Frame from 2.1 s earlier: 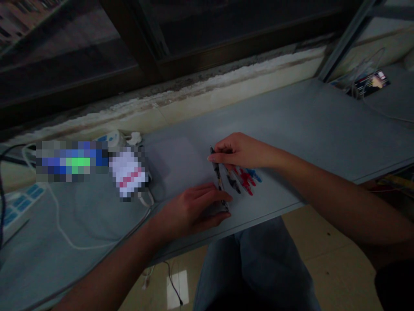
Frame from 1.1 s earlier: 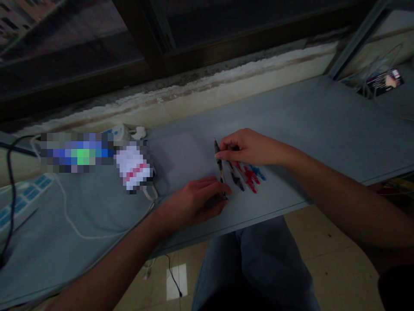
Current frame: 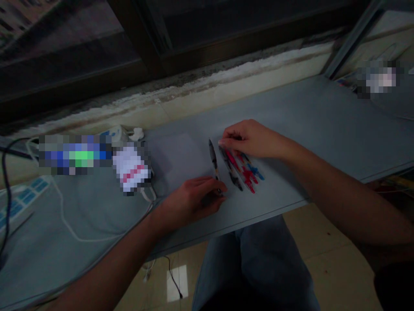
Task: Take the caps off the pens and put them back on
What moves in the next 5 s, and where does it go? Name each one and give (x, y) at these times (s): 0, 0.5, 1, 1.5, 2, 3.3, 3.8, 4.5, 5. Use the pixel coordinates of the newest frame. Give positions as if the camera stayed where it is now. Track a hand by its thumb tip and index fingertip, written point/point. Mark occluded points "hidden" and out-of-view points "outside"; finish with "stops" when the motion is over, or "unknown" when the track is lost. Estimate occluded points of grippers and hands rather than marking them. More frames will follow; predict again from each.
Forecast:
black pen: (216, 168) (213, 173) (209, 172) (205, 175) stops
black pen: (230, 168) (230, 168) (211, 167) stops
red pen: (240, 171) (240, 171) (216, 171) stops
red pen: (245, 168) (245, 168) (219, 170) stops
blue pen: (250, 166) (249, 162) (224, 170) (228, 167) (230, 159) (230, 162) (214, 149) (207, 151) (214, 143)
left hand: (221, 200)/(225, 196) (223, 200)/(224, 192) (225, 196)/(226, 188) (223, 190)/(226, 182) (227, 196)/(227, 184) (209, 175)/(203, 198) (198, 167)/(198, 179) (202, 165)/(205, 173) (203, 167)/(207, 168)
right hand: (219, 144)/(228, 151) (239, 156)/(248, 158) (221, 165)/(228, 166) (222, 161)/(234, 168) (227, 152)/(232, 155) (214, 172)/(231, 166) (217, 150)/(218, 138) (224, 143)/(223, 134) (224, 121)/(227, 116)

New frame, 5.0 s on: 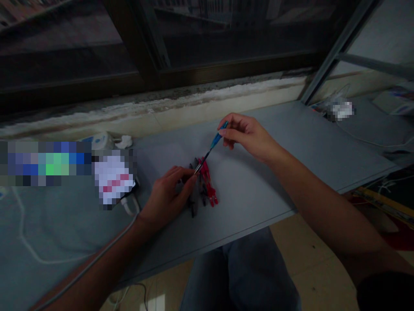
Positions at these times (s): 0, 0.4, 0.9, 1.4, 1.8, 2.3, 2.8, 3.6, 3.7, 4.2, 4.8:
blue pen: (206, 156) (205, 159) (197, 166) (196, 167) (194, 171) (208, 175) (213, 173) (211, 177) (211, 177) (211, 177) (212, 184)
left hand: (194, 178)/(198, 180) (193, 177)/(197, 179) (190, 174)/(189, 173) (190, 175)/(189, 173) (190, 176)/(190, 171) (207, 204)/(217, 190) (207, 205)/(222, 199) (214, 209)/(223, 197) (214, 208)/(222, 198) (213, 206)/(219, 189) (217, 214)/(221, 200)
right hand: (216, 135)/(219, 131) (214, 144)/(214, 138) (208, 161)/(210, 154) (208, 158)/(216, 159) (207, 158)/(224, 168) (204, 148)/(222, 159) (206, 145)/(224, 156) (201, 158)/(216, 165) (201, 158)/(215, 166) (200, 163)/(215, 169) (200, 170)/(214, 175)

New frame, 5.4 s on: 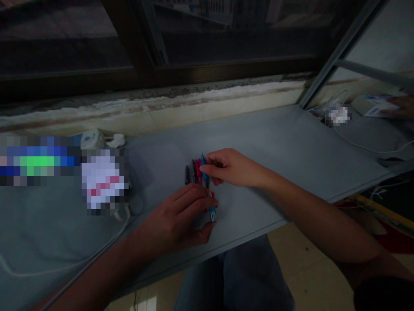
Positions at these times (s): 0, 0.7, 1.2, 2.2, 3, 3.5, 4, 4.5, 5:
red pen: (207, 182) (207, 182) (207, 182) (209, 166) (215, 156) (214, 165) (209, 167) (209, 179) (199, 170)
blue pen: (208, 188) (207, 186) (234, 171) (237, 174) stops
left hand: (209, 218)/(218, 207) (207, 219)/(216, 208) (201, 198)/(210, 195) (206, 208)/(205, 189) (211, 211)/(215, 191) (203, 195)/(198, 189) (196, 191)/(200, 181) (190, 185)/(188, 206) (184, 178)/(186, 191)
right hand: (199, 170)/(211, 177) (198, 169)/(214, 178) (223, 155)/(235, 160) (205, 170)/(210, 161) (209, 163)/(202, 148) (210, 130)/(201, 167) (194, 148)/(213, 174) (203, 182)/(227, 180) (208, 164)/(222, 160)

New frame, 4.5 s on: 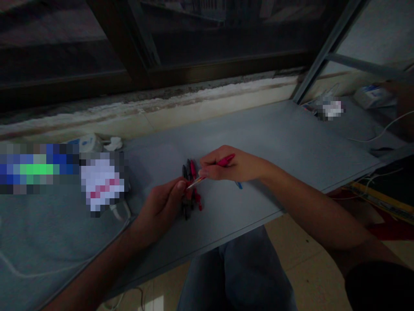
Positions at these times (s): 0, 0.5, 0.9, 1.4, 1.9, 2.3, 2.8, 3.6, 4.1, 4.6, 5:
red pen: (204, 176) (194, 168) (191, 167) (192, 167) (197, 162) (197, 161) (189, 166) (192, 166) (192, 166) (204, 173) (206, 172)
left hand: (186, 182)/(186, 203) (181, 177)/(184, 189) (178, 175)/(183, 185) (182, 174)/(187, 180) (191, 182)/(192, 182) (191, 183)/(193, 183) (186, 179)/(190, 177) (184, 177)/(187, 173) (184, 179)/(185, 175) (203, 204)/(212, 196) (202, 205)/(214, 198)
right hand: (196, 179)/(221, 176) (202, 162)/(216, 157) (206, 163)/(208, 152) (204, 153)/(213, 153) (211, 137)/(210, 128) (215, 128)/(215, 124) (204, 145)/(209, 145) (204, 142)/(217, 155) (202, 143)/(228, 156) (196, 150)/(208, 159) (198, 150)/(211, 159)

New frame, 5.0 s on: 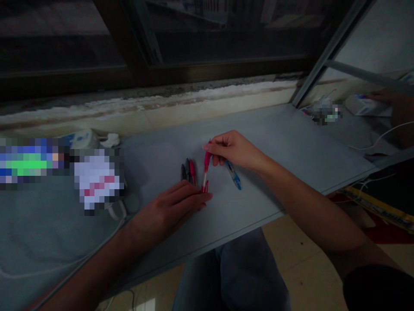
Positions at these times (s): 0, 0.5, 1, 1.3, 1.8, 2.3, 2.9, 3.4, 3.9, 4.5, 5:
red pen: (193, 178) (193, 178) (193, 178) (193, 178) (193, 178) (193, 178) (193, 178) (195, 181) (195, 172) (201, 175) (205, 177)
red pen: (206, 172) (206, 172) (206, 169) (207, 172) (206, 173) (206, 175) (219, 165) (227, 174) stops
left hand: (200, 205)/(213, 199) (201, 206)/(213, 201) (200, 202)/(210, 194) (200, 205)/(209, 195) (201, 207)/(210, 200) (204, 210)/(212, 206) (208, 203)/(202, 194) (202, 197)/(190, 191) (188, 183)/(184, 188) (192, 189)/(192, 185) (190, 190)/(193, 203)
right hand: (198, 149)/(211, 159) (196, 151)/(209, 160) (198, 150)/(207, 160) (197, 152)/(208, 163) (195, 153)/(207, 164) (194, 158)/(206, 169) (209, 149)/(220, 156) (207, 157)/(219, 162) (195, 166)/(222, 174) (190, 152)/(221, 170) (202, 181)/(220, 171)

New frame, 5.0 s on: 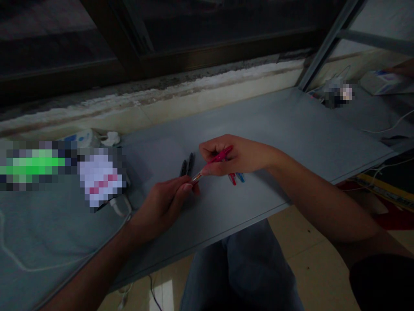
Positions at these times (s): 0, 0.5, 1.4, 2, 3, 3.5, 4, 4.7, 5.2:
red pen: (204, 171) (191, 165) (191, 158) (194, 156) (186, 157) (186, 162) (184, 166) (189, 170) (205, 173)
left hand: (190, 184)/(195, 197) (186, 175)/(189, 176) (183, 173)/(186, 172) (183, 175)/(185, 173) (175, 168)/(180, 170) unknown
right hand: (201, 176)/(220, 164) (202, 149)/(210, 149) (206, 140)/(209, 137) (210, 123)/(212, 125) (195, 152)/(205, 148) (194, 144)/(218, 158) (193, 143)/(217, 156) (195, 153)/(216, 158) (194, 139)/(214, 151)

